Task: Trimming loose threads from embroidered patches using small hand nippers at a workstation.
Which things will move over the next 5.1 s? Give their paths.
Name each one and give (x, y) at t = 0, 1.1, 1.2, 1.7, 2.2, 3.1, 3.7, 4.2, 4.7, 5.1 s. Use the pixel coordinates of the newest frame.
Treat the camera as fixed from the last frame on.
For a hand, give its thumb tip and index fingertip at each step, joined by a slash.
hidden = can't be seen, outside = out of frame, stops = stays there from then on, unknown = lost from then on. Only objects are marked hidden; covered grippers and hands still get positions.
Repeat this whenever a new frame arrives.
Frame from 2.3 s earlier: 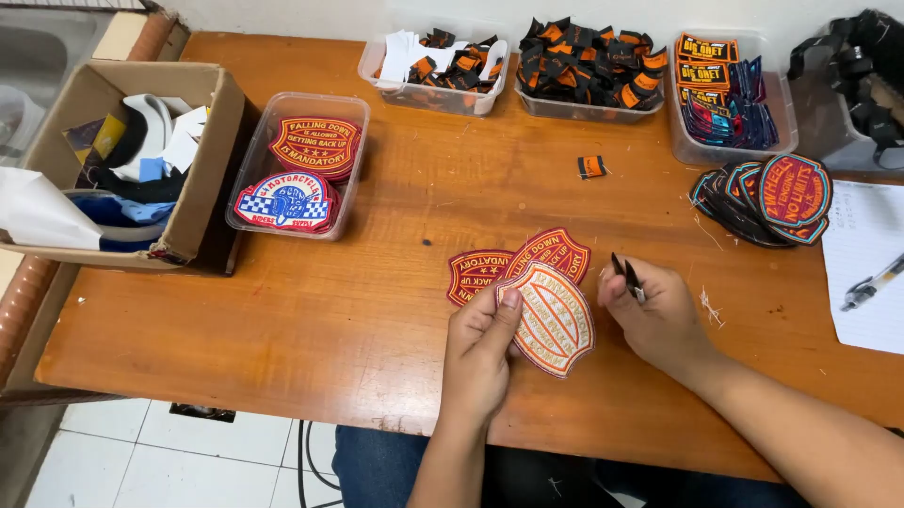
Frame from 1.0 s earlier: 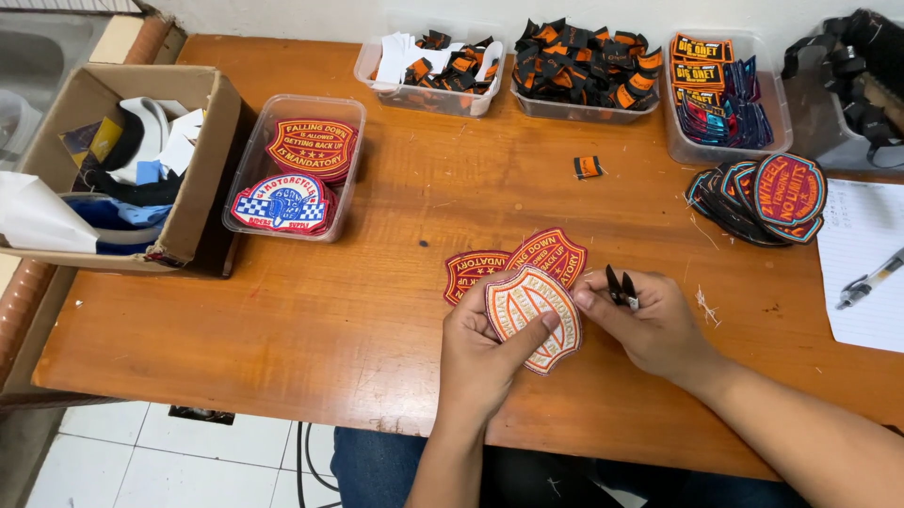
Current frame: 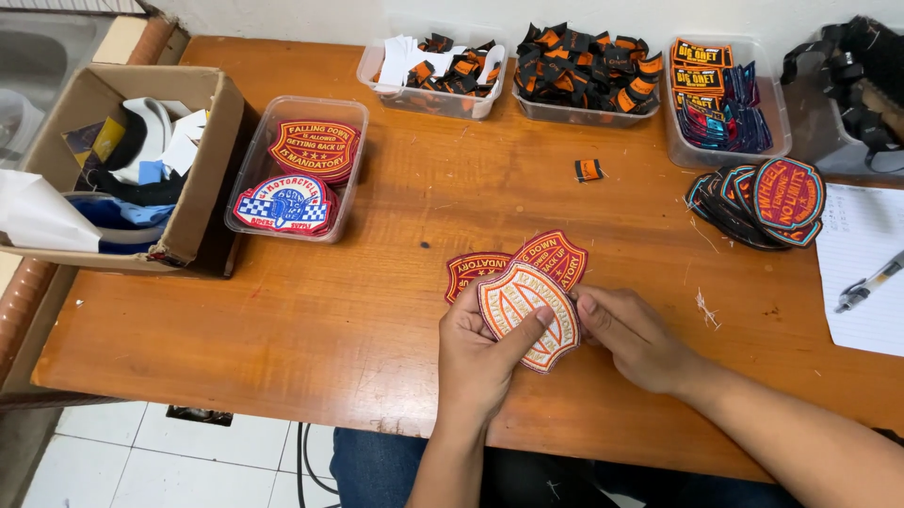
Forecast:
shield-shaped embroidered patch with white and orange backing: (528, 316) (524, 308) (520, 304) (509, 296) (531, 320) (532, 318) (553, 286) (558, 291) (555, 290) (565, 270)
small black thread nippers: (578, 301) (587, 288) (599, 300) (605, 296) (608, 289) (615, 294) (633, 276) (635, 277) (633, 281) (644, 272)
left hand: (548, 311)/(527, 280) (534, 297)/(521, 280) (528, 294)/(515, 279) (514, 288)/(497, 268) (536, 303)/(525, 281) (524, 297)/(517, 275) (550, 316)/(544, 286) (544, 311)/(546, 290) (511, 294)/(533, 298) (538, 309)/(533, 291)
right hand: (579, 300)/(575, 338) (594, 300)/(564, 313) (569, 318)/(569, 323) (579, 308)/(581, 320) (583, 293)/(571, 300) (578, 311)/(579, 309) (601, 280)/(592, 285) (602, 287)/(604, 292) (599, 290)/(604, 298) (612, 278)/(611, 284)

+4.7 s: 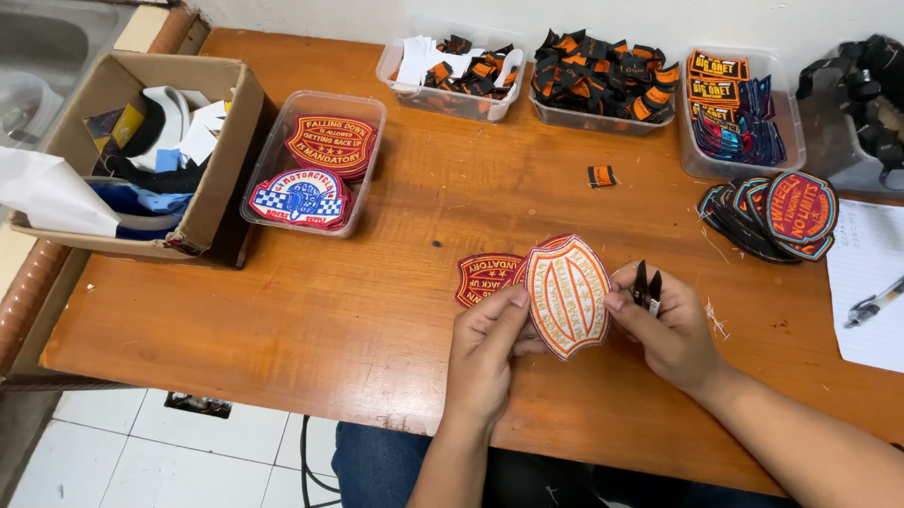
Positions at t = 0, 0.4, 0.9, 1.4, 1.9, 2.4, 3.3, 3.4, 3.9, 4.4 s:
shield-shaped embroidered patch with white and orange backing: (568, 296) (579, 277) (585, 274) (574, 308) (536, 308) (545, 318) (538, 306) (538, 306) (541, 306) (551, 312)
small black thread nippers: (647, 291) (659, 282) (661, 279) (652, 292) (636, 306) (640, 309) (585, 300) (585, 300) (586, 300) (593, 306)
left hand: (524, 299)/(546, 304) (551, 315)/(546, 296) (546, 310)/(553, 314) (562, 324)/(561, 287) (559, 318)/(561, 296) (561, 322)/(569, 304) (553, 310)/(560, 296) (552, 311)/(558, 293) (556, 313)/(563, 296) (565, 318)/(575, 311)
right hand: (612, 298)/(616, 306) (626, 287)/(624, 293) (632, 281)/(629, 290) (622, 294)/(617, 306) (588, 316)/(601, 328) (597, 312)/(607, 321) (590, 314)/(585, 279) (590, 314)/(586, 280) (590, 314)/(587, 280) (599, 322)/(605, 311)

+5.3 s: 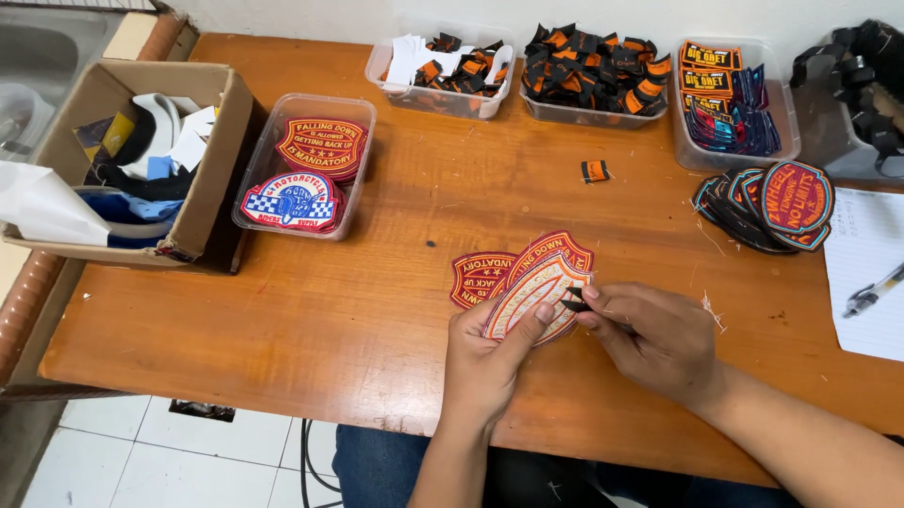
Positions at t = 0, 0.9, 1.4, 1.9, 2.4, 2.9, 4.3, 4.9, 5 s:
shield-shaped embroidered patch with white and orange backing: (537, 301) (536, 303) (544, 307) (556, 317) (560, 318) (563, 309) (555, 318) (550, 327) (550, 327)
small black thread nippers: (579, 301) (571, 298) (642, 302) (646, 286) (636, 292) (646, 281) (645, 299) (604, 318) (602, 319)
left hand: (549, 309)/(556, 287) (551, 308)/(557, 290) (539, 307)/(554, 289) (549, 312)/(572, 298) (535, 305)/(570, 294) (557, 318)/(574, 299) (551, 322)/(554, 290) (564, 331)/(541, 280) (564, 331)/(541, 279)
right hand: (587, 317)/(591, 302) (580, 313)/(586, 308) (613, 317)/(625, 256) (609, 288)/(611, 272) (593, 295)/(602, 290) (620, 276)/(612, 301) (606, 296)/(609, 310) (621, 299)/(626, 312) (622, 296)/(627, 312)

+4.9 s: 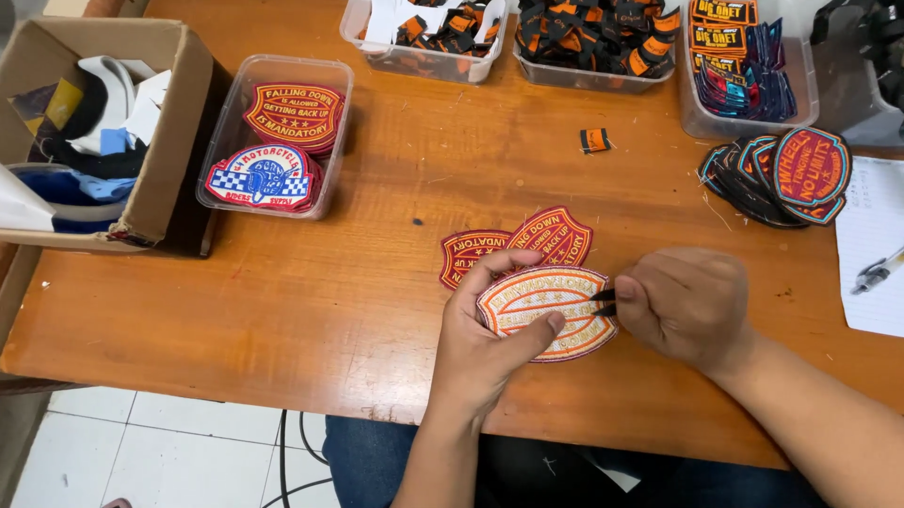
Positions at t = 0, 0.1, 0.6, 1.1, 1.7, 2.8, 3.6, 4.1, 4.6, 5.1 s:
shield-shaped embroidered patch with white and orange backing: (548, 313) (548, 313) (551, 314) (550, 313) (548, 307) (543, 274) stops
small black thread nippers: (606, 302) (604, 302) (603, 305) (601, 306) (615, 296) (572, 282) (572, 284) (567, 286) (560, 284) (559, 288)
left hand: (563, 318)/(538, 261) (563, 317)/(539, 261) (557, 319)/(537, 272) (555, 318)/(532, 272) (558, 311)/(544, 275) (522, 280)/(541, 249) (527, 283)/(551, 256) (530, 286)/(553, 256) (523, 274)/(535, 243) (528, 278)/(531, 234)
right hand: (625, 281)/(629, 295) (626, 279)/(631, 294) (625, 278)/(644, 300) (624, 278)/(646, 303) (639, 266)/(664, 307) (575, 298)/(578, 266) (576, 301)/(583, 269) (578, 302)/(577, 279) (574, 291)/(567, 279) (573, 297)/(570, 293)

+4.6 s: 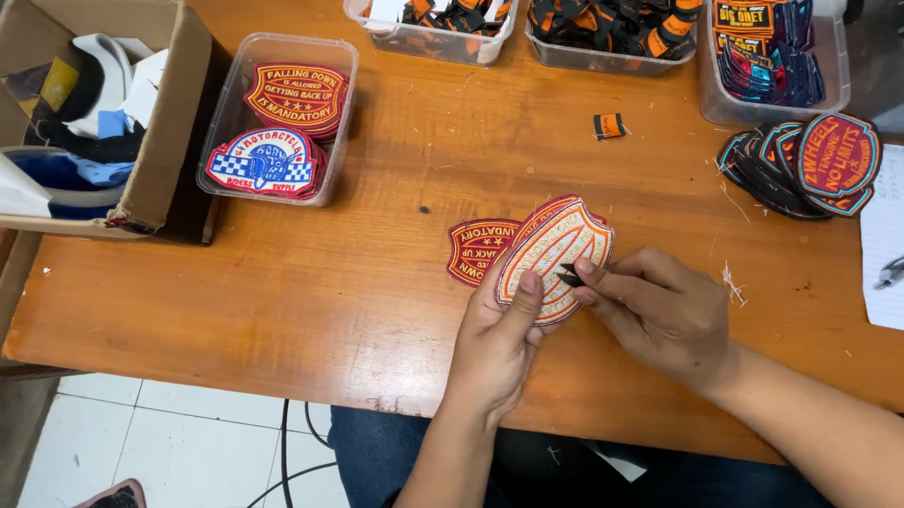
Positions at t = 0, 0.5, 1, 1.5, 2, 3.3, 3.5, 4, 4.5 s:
shield-shaped embroidered patch with white and orange backing: (554, 262) (557, 267) (562, 265) (591, 281) (584, 280) (577, 275) (578, 276) (571, 282) (564, 283)
small black thread nippers: (572, 275) (571, 280) (657, 292) (671, 276) (663, 256) (693, 259) (695, 260) (690, 274) (678, 281)
left hand: (535, 265)/(547, 233) (540, 269)/(542, 223) (531, 274)/(548, 237) (554, 287)/(592, 264) (558, 289)/(581, 268) (538, 281)/(564, 264) (537, 280)/(563, 263) (558, 291)/(562, 263) (589, 319)/(565, 256)
right hand: (587, 282)/(580, 270) (586, 289)/(583, 285) (628, 308)/(647, 239) (582, 314)/(640, 243) (638, 245)/(631, 219) (661, 253)/(653, 263) (661, 255)/(654, 265) (656, 265)/(649, 276) (648, 273)/(641, 281)

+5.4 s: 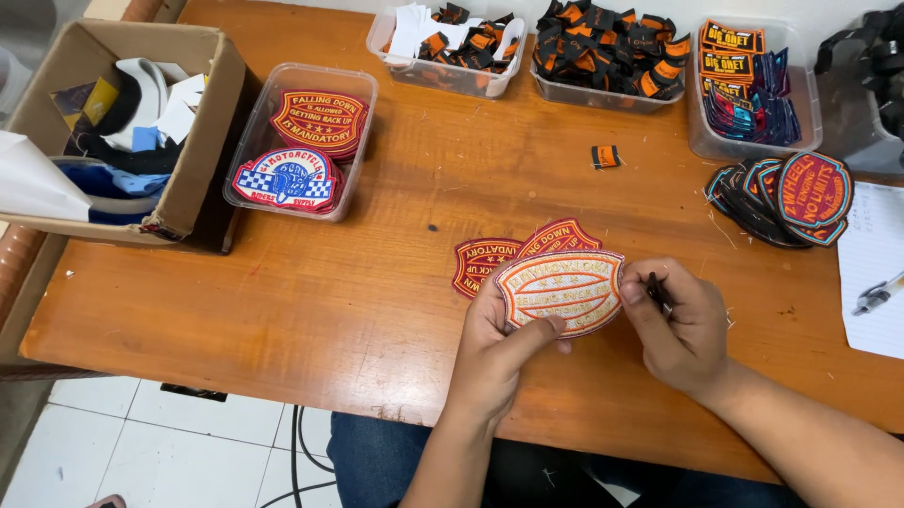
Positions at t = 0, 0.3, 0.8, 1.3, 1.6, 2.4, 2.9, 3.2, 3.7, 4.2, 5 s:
small black thread nippers: (658, 295) (659, 295) (672, 272) (679, 268) (680, 264) (682, 259) (657, 280) (636, 289) stops
left hand: (564, 319)/(548, 266) (548, 305)/(546, 262) (554, 303)/(546, 262) (557, 306)/(550, 268) (561, 306)/(557, 266) (538, 288)/(562, 272) (556, 299)/(553, 285) stops
right hand: (632, 287)/(628, 296) (634, 287)/(628, 295) (639, 265)/(634, 283) (630, 269)/(630, 258) (644, 256)/(634, 263) (649, 260)/(635, 258) (706, 260)/(622, 281) (658, 256)/(622, 304) (652, 254)/(629, 311) (652, 250)/(634, 314) (643, 252)/(631, 317)

